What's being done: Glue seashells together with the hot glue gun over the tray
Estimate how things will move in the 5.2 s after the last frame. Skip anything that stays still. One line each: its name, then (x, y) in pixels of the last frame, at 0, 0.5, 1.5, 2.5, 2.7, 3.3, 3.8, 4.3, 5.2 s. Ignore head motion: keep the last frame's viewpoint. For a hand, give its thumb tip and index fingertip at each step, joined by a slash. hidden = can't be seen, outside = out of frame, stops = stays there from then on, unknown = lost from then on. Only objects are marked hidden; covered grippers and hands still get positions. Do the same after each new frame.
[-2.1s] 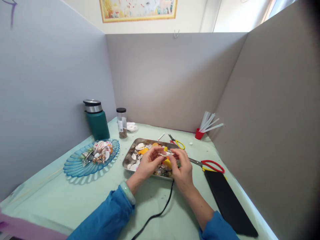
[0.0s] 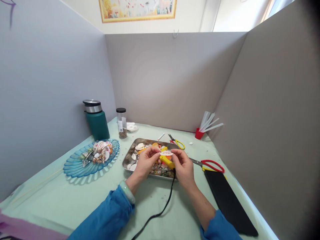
left hand: (163, 153)/(160, 153) (163, 152)/(161, 154) (165, 156)/(162, 159) (165, 155)/(164, 156) (165, 155)/(164, 158) (164, 157)/(163, 160) (165, 155)/(164, 159) stops
right hand: (172, 154)/(172, 152) (172, 154)/(171, 154) (168, 156)/(168, 156) (169, 156)/(168, 162) (168, 158)/(168, 165) stops

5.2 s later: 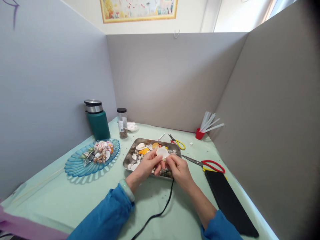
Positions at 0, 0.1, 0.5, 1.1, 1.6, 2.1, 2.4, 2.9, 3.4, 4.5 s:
white seashell: (162, 153) (162, 153) (165, 151) (162, 151) (169, 154) (166, 158) stops
right hand: (168, 158)/(167, 167) (167, 158)/(167, 167) (168, 157)/(169, 166) (168, 157)/(167, 157) (169, 157)/(170, 153) (169, 157)/(168, 154) (170, 156)/(169, 155) stops

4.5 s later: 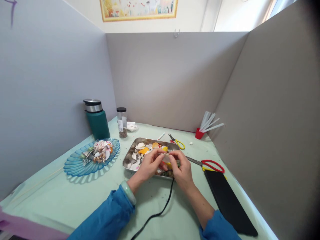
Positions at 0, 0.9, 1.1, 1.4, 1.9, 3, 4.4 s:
left hand: (166, 154)/(167, 154) (166, 155)/(164, 159) (166, 156)/(164, 159) (167, 156)/(166, 155) (166, 155)/(165, 155) (167, 158)/(166, 165) (167, 155)/(167, 154)

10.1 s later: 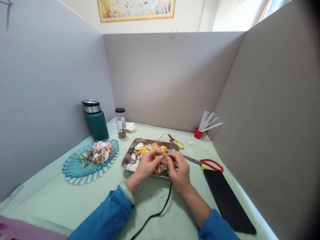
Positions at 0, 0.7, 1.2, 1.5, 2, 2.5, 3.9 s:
white seashell: (164, 159) (165, 160) (165, 160) (157, 152) (149, 146) (146, 148) (152, 147)
yellow hot glue gun: (163, 153) (163, 153) (163, 153) (163, 156) (165, 156) (177, 148) (169, 157)
left hand: (166, 155)/(165, 155) (166, 156)/(165, 156) (167, 156)/(165, 158) (156, 147)/(155, 151) (150, 144)/(148, 149) (151, 146)/(150, 150) (154, 146)/(155, 146)
right hand: (169, 158)/(167, 156) (169, 159)/(167, 159) (171, 156)/(168, 156) (166, 158)/(168, 155) (170, 160)/(168, 156) (179, 150)/(179, 146) (164, 168)/(162, 161)

